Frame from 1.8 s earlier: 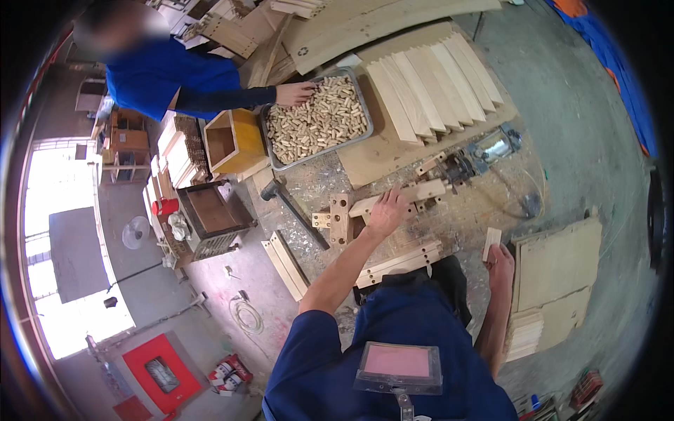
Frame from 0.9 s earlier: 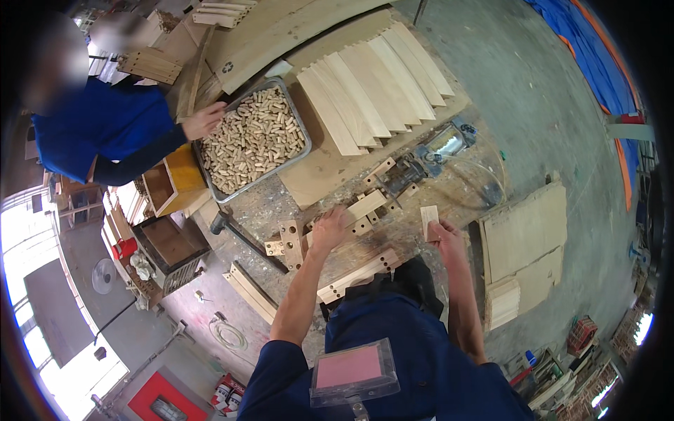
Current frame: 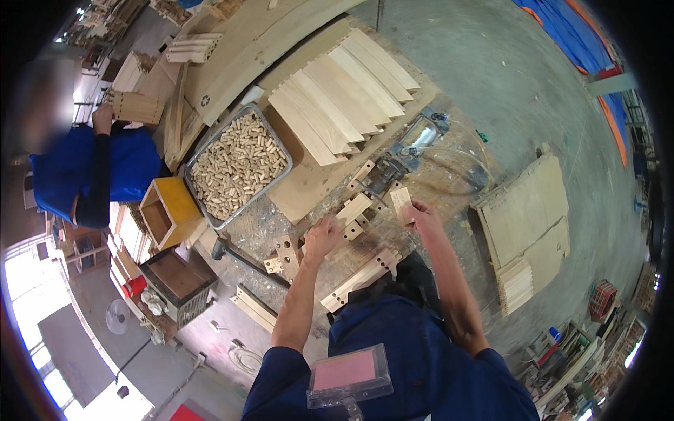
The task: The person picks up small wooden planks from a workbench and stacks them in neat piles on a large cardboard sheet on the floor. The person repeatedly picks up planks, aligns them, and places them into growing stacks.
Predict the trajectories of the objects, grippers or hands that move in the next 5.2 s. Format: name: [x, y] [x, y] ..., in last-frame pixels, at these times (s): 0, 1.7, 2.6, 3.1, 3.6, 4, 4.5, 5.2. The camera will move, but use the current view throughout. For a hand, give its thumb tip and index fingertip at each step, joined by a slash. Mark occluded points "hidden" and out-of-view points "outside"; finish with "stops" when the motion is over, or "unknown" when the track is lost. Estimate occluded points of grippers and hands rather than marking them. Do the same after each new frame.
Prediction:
small flat wooden block: [402, 205] [441, 198] [449, 232] [442, 234] [425, 227] [418, 217] [415, 216] [444, 239]
light wooden plank: [340, 219] [369, 63] hidden hidden hidden hidden hidden hidden
light wooden plank: hidden hidden [359, 255] [341, 221] [342, 219] [343, 219] [337, 218] [377, 60]
left hand: [341, 222]/[335, 213] [381, 68]/[374, 60] [372, 262]/[365, 246] [343, 218]/[338, 209] [341, 220]/[337, 209] [340, 220]/[337, 210] [348, 220]/[331, 196] [381, 47]/[356, 41]
right hand: [407, 203]/[401, 202] [445, 202]/[438, 199] [454, 228]/[450, 224] [447, 229]/[444, 226] [430, 223]/[425, 220] [420, 215]/[415, 211] [416, 215]/[410, 210] [444, 239]/[439, 236]

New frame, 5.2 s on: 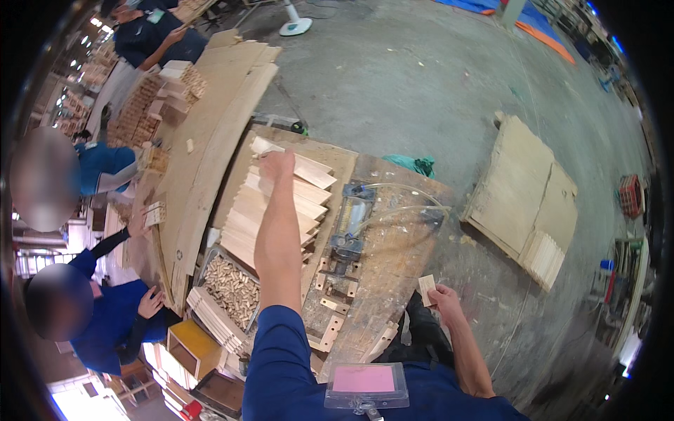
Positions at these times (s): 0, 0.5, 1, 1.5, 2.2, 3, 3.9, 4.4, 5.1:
small flat wooden block: [428, 289] [439, 293] [444, 288] [410, 283] [392, 287] stops
pair of drilled wooden planks: [383, 341] [383, 341] [383, 341] [383, 341] [383, 341] [383, 341] [383, 341] [377, 351] [355, 339]
left hand: [290, 152]/[269, 158] [291, 163]/[288, 161] [265, 227]/[247, 223] [289, 281]/[273, 284] [257, 240]/[274, 229] [264, 245]/[267, 250] [291, 296]/[292, 303] [363, 369]/[355, 359] [294, 297]/[285, 299]
right hand: [430, 287]/[426, 286] [439, 294]/[434, 292] [447, 286]/[442, 284] [410, 280]/[408, 281] [320, 164]/[334, 136] [297, 184]/[298, 165] [318, 181]/[325, 160] [408, 330]/[389, 322] [386, 318]/[370, 301]

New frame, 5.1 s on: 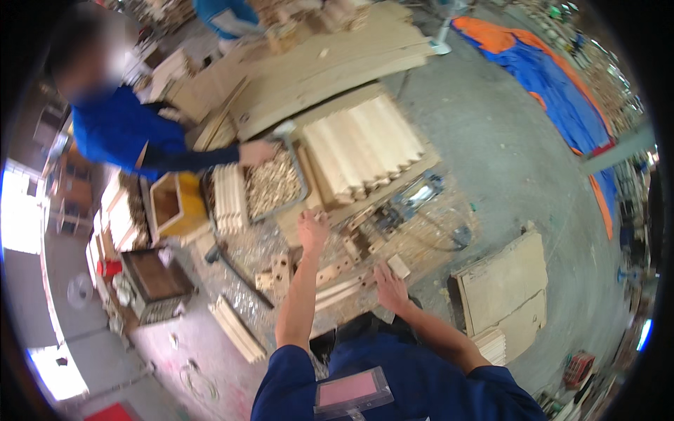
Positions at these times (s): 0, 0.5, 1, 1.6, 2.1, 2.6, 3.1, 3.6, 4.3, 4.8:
light wooden plank: [311, 184] [337, 225] [422, 145] [400, 133] hidden hidden hidden hidden hidden hidden
bundle of wooden planks: hidden hidden hidden hidden [402, 129] [386, 136] [386, 135] [388, 134] [388, 134] [398, 134]
left hand: [324, 217]/[313, 214] [339, 256]/[334, 256] [416, 221]/[404, 215] [429, 221]/[424, 215] [385, 170]/[388, 171] [368, 161]/[376, 170] [381, 166]/[385, 166] [393, 163]/[394, 161] [392, 138]/[385, 148] [394, 132]/[390, 138]
right hand: [377, 290]/[378, 266] [407, 281]/[410, 268] [427, 146]/[422, 141] [398, 139]/[399, 132] [406, 143]/[399, 144] [395, 148]/[399, 142] [399, 147]/[403, 147] [405, 141]/[399, 141] [399, 133]/[401, 132] [407, 130]/[402, 137]

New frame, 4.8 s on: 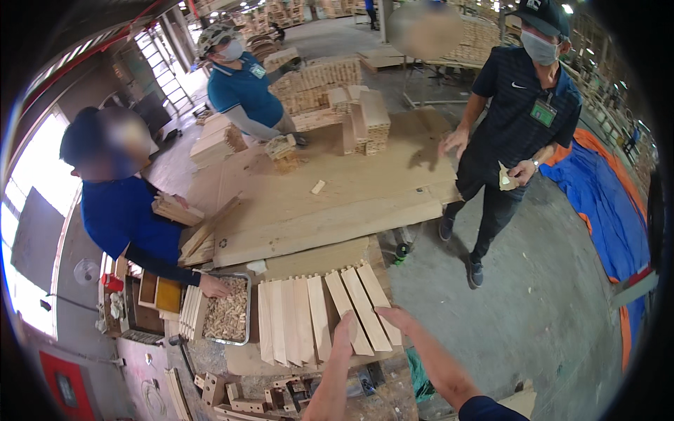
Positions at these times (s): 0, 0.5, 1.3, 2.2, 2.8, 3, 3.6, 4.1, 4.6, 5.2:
bundle of wooden planks: [363, 308] [392, 330] outside outside outside outside [514, 412] [515, 413] [515, 406] [521, 404]
left hand: [353, 310]/[356, 308] [382, 340]/[377, 326] outside outside outside outside [517, 409]/[513, 401] [517, 409]/[513, 402] [519, 404]/[514, 399] outside
right hand: [373, 308]/[374, 306] [401, 344]/[405, 329] outside outside outside outside [514, 416]/[507, 415] [515, 415]/[509, 417] [513, 413]/[507, 416] outside

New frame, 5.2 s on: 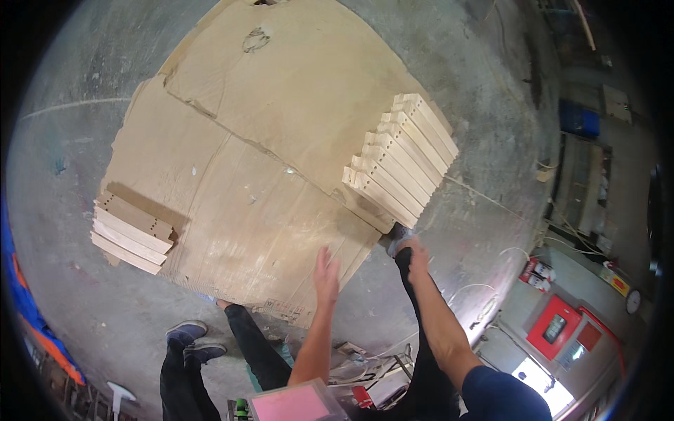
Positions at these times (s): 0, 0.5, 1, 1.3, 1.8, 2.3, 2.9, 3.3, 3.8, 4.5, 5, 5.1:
bundle of drilled wooden planks: [383, 194] [382, 198] [384, 221] [374, 224] [380, 262] [237, 232] [175, 219] [190, 216] [227, 224] [228, 223] [233, 213] [232, 212]
left hand: [331, 256]/[317, 243] [376, 163]/[357, 154] [369, 222]/[349, 198] [392, 229]/[373, 205] [357, 251]/[359, 246] [200, 233]/[196, 222] [146, 214]/[153, 213] [158, 217]/[171, 209] [212, 217]/[203, 218] [220, 214]/[206, 216] [230, 215]/[224, 206] [226, 213]/[219, 204]
right hand: [414, 235]/[420, 239] [405, 216]/[376, 227] [399, 217]/[381, 215] [395, 226]/[379, 221] [390, 253]/[365, 244] [241, 192]/[230, 196] [178, 171]/[185, 186] [196, 161]/[186, 185] [235, 184]/[231, 200] [240, 186]/[249, 186] [232, 215]/[242, 187] [229, 214]/[238, 186]

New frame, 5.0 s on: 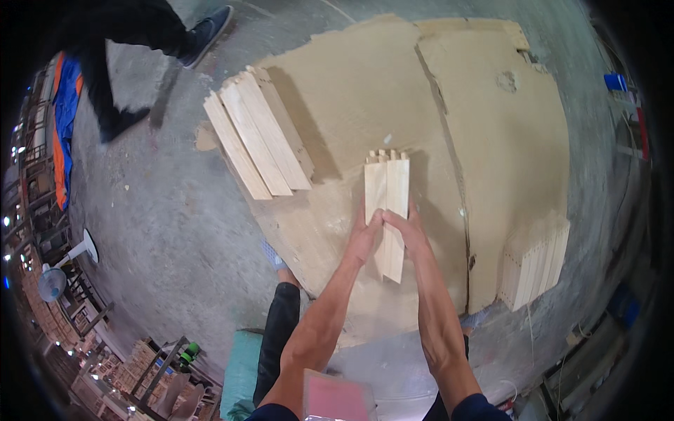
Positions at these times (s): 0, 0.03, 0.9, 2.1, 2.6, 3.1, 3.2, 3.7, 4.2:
bundle of drilled wooden planks: [386, 213] [388, 212] [288, 95] [313, 133] [302, 125] stops
bundle of drilled wooden planks: [519, 274] [519, 274] [519, 274] [519, 274] [519, 274] [512, 278] [504, 284] [487, 313] [467, 250]
left hand: [381, 212]/[371, 196] [381, 207]/[369, 191] [289, 91]/[272, 103] [233, 149]/[237, 149] [492, 294]/[497, 259] [511, 242]/[501, 231] [498, 252]/[485, 241] [488, 299]/[480, 293] [449, 230]/[434, 209]
right hand: [384, 214]/[399, 193] [384, 211]/[397, 189] [295, 83]/[309, 95] [308, 125]/[354, 114] [523, 304]/[513, 310] [514, 286]/[492, 273] [510, 290]/[489, 277] [484, 317]/[473, 300] [480, 225]/[455, 211]

